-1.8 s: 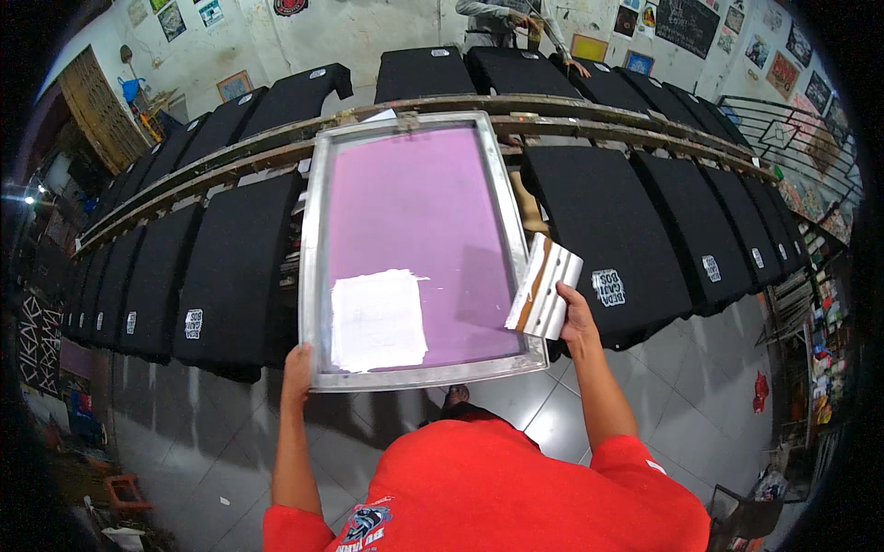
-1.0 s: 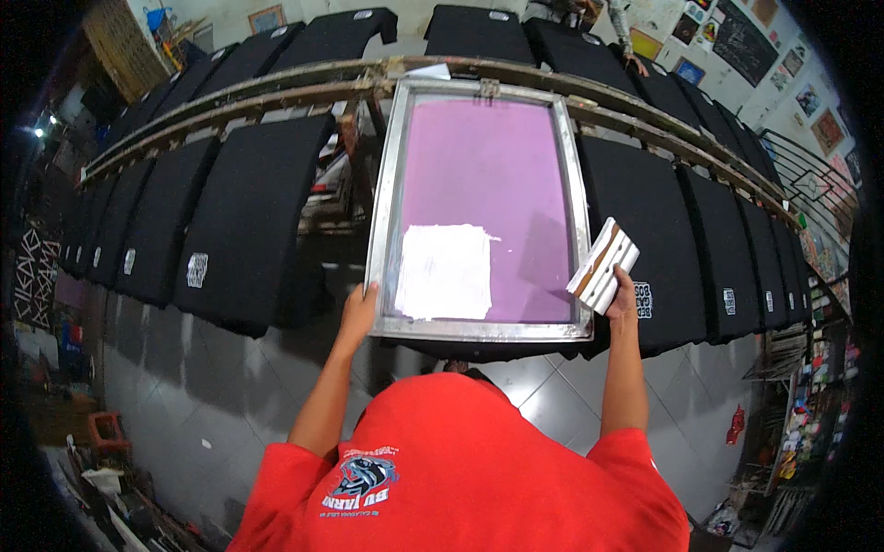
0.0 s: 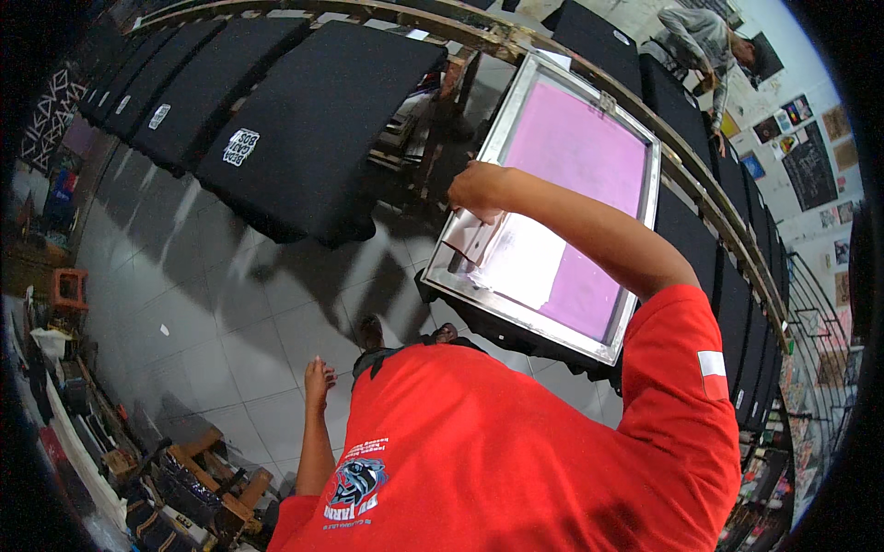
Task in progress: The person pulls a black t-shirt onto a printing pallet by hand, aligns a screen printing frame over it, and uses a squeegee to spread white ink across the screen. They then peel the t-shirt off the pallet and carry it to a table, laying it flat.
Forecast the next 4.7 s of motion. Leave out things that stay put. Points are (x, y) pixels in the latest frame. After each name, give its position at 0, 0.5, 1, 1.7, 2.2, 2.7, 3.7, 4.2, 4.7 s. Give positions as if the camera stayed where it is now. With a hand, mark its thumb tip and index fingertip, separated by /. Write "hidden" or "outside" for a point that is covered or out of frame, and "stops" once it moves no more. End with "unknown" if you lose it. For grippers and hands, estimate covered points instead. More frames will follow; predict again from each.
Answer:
left hand: (317, 356)/(326, 364) (314, 380)/(321, 387) (313, 393)/(319, 399) (221, 299)/(216, 291) (230, 226)/(231, 204) (218, 195)/(218, 191) (196, 196)/(194, 192) (211, 225)/(213, 223) (217, 189)/(215, 193)
right hand: (493, 217)/(465, 209) (476, 227)/(450, 217) (452, 227)/(409, 195) (265, 238)/(271, 233) (247, 208)/(243, 214) (241, 212)/(243, 211) (277, 182)/(280, 173) (258, 259)/(264, 254) (359, 245)/(359, 235)

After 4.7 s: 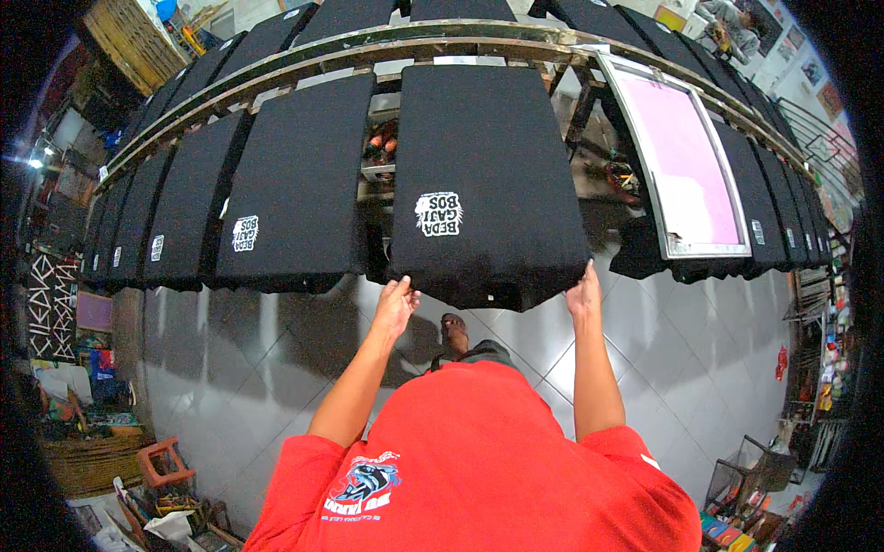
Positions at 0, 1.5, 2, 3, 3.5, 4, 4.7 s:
black t-shirt with white logo: (297, 182) (297, 182) (292, 193) (285, 183) (308, 204) (325, 197) (296, 259)
left hand: (405, 278)/(403, 284) (340, 359)/(329, 350) (272, 320)/(259, 300) (233, 272)/(230, 270) (256, 317)/(256, 308) (268, 287)/(269, 278) (247, 357)/(250, 351)
right hand: (590, 260)/(576, 254) (365, 311)/(364, 311) (298, 273)/(298, 278) (323, 221)/(320, 218) (324, 297)/(320, 290) (387, 281)/(391, 274) (391, 367)/(395, 359)

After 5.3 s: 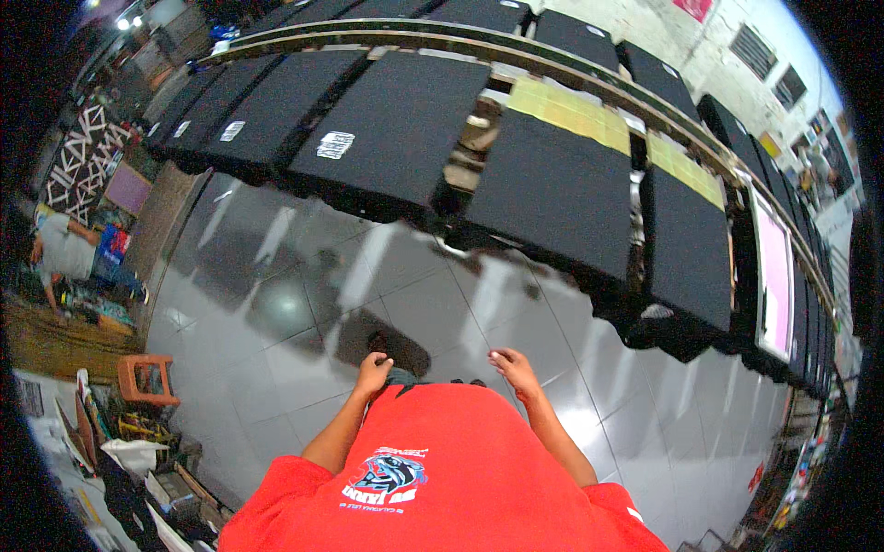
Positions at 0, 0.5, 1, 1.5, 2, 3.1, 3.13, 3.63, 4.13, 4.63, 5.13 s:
black t-shirt with white logo: (387, 131) (387, 131) (390, 126) (401, 131) (398, 138) (372, 182) (369, 181) (377, 128) stops
black t-shirt with white logo: (276, 110) (276, 110) (276, 110) (276, 110) (276, 110) (276, 110) (276, 110) (276, 110) (273, 116) (251, 109) (264, 107)
left hand: (391, 359)/(385, 355) (322, 293)/(320, 276) (342, 168)/(343, 156) (326, 160)/(325, 154) (312, 229)/(319, 228) (278, 259)/(288, 256) (278, 260)/(288, 258) (256, 269)/(257, 265) (207, 225)/(209, 214) (220, 149)/(220, 143) (210, 141)/(210, 140)
right hand: (493, 354)/(491, 351) (380, 199)/(376, 204) (369, 176)/(364, 177) (403, 150)/(398, 146) (371, 258)/(374, 260) (425, 313)/(427, 310) (425, 312)/(429, 311) (299, 244)/(304, 245) (253, 168)/(253, 173) (236, 161)/(237, 163) (275, 129)/(276, 125)

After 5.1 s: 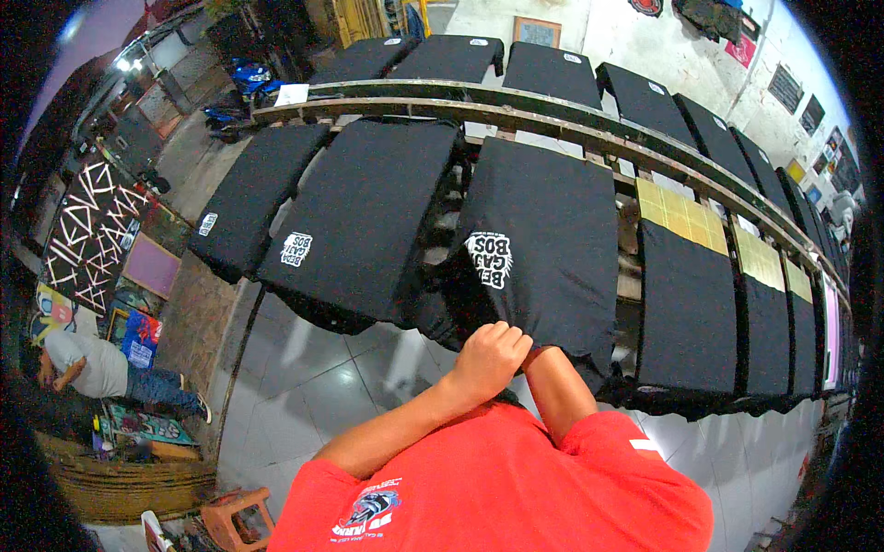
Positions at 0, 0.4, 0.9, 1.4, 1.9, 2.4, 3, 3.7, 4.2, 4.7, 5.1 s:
black t-shirt with white logo: (532, 255) (535, 264) (537, 269) (522, 266) (533, 284) (530, 286) (536, 233) stops
black t-shirt with white logo: (359, 221) (359, 221) (359, 221) (359, 221) (359, 221) (359, 221) (359, 221) (351, 188) (352, 185) (340, 187) (358, 199)
left hand: (519, 351)/(516, 349) (488, 368)/(488, 350) (433, 324)/(445, 322) (417, 317)/(433, 310) (406, 355)/(417, 349) (412, 359)/(421, 356) (371, 378)/(364, 373) (307, 255)/(303, 235) (292, 229)/(289, 226) (291, 255)/(287, 249) (305, 300)/(305, 288)
right hand: (526, 280)/(519, 272) (516, 332)/(511, 323) (587, 378)/(577, 373) (576, 357)/(569, 355) (588, 401)/(583, 399) (584, 402)/(580, 406) (478, 373)/(477, 372) (333, 246)/(333, 254) (346, 208)/(336, 208) (343, 226)/(333, 225) (334, 317)/(335, 314)

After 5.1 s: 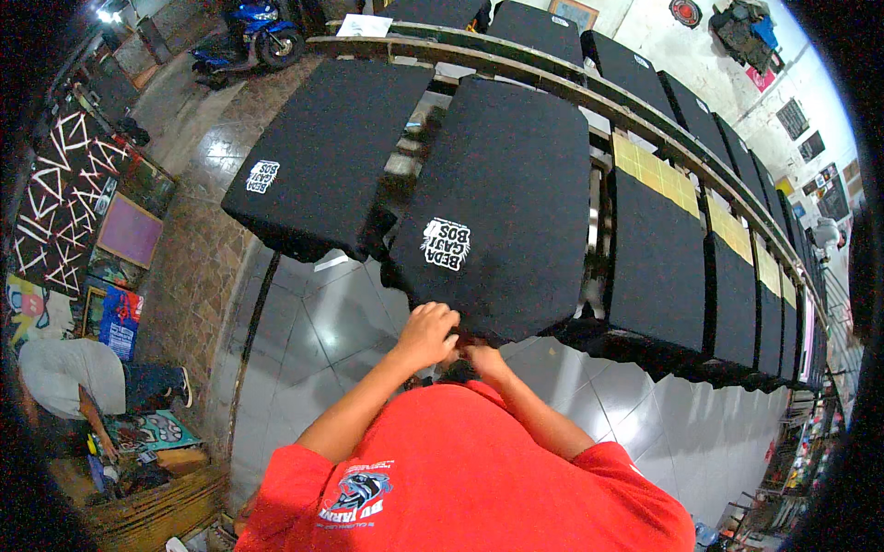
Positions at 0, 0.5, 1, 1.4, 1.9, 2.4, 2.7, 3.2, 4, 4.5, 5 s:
black t-shirt with white logo: (497, 207) (496, 204) (499, 198) (492, 233) (486, 241) (488, 207) stops
black t-shirt with white logo: (326, 152) (326, 152) (326, 152) (326, 152) (326, 152) (326, 152) (326, 152) (323, 153) (311, 151) (330, 169) (312, 169)
left hand: (454, 337)/(453, 323) (401, 273)/(407, 270) (413, 260)/(432, 254) (380, 308)/(392, 303) (364, 326)/(372, 328) (358, 321)/(356, 328) (289, 284)/(279, 274) (269, 245)/(267, 219) (233, 207)/(234, 200) (259, 263)/(263, 260) (257, 243)/(260, 236)
right hand: (460, 342)/(455, 336) (547, 308)/(540, 302) (554, 290)/(539, 278) (556, 351)/(545, 347) (549, 376)/(543, 379) (530, 373)/(524, 379) (379, 320)/(381, 315) (295, 228)/(292, 236) (282, 170)/(273, 163) (324, 296)/(326, 292) (368, 286)/(370, 282)

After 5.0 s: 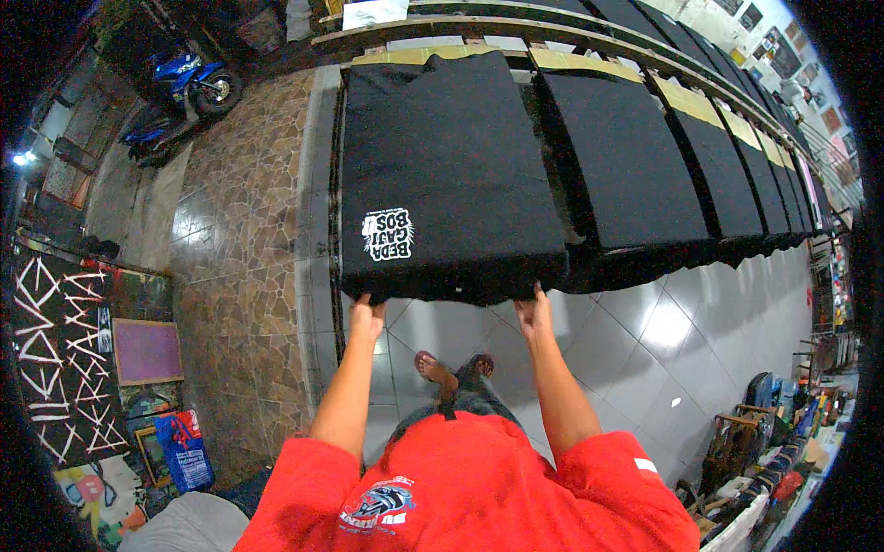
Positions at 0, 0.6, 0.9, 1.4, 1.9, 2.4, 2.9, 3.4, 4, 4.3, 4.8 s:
black t-shirt with white logo: (622, 168) (622, 168) (622, 168) (622, 168) (622, 168) hidden hidden hidden (616, 352) (684, 351) hidden
black t-shirt with white logo: (445, 179) outside hidden (654, 218) (708, 139) (651, 211) (630, 198) (703, 253) (697, 274) (754, 378) hidden
left hand: (372, 291)/(366, 281) (269, 546)/(228, 510) outside/(263, 549) outside (614, 151)/(603, 139) (549, 302)/(541, 294) (545, 273)/(552, 263) (579, 370)/(562, 355) (591, 335)/(581, 329) (612, 458)/(609, 456) (801, 448)/(807, 439)
right hand: (535, 285)/(529, 281) (746, 444)/(751, 433) (750, 464)/(753, 462) (829, 211)/(826, 211) (779, 196)/(773, 188) (672, 312)/(671, 309) (657, 278)/(652, 270) (703, 341)/(702, 333) (717, 322)/(716, 317) (733, 405)/(737, 395) (835, 399)/(838, 390)

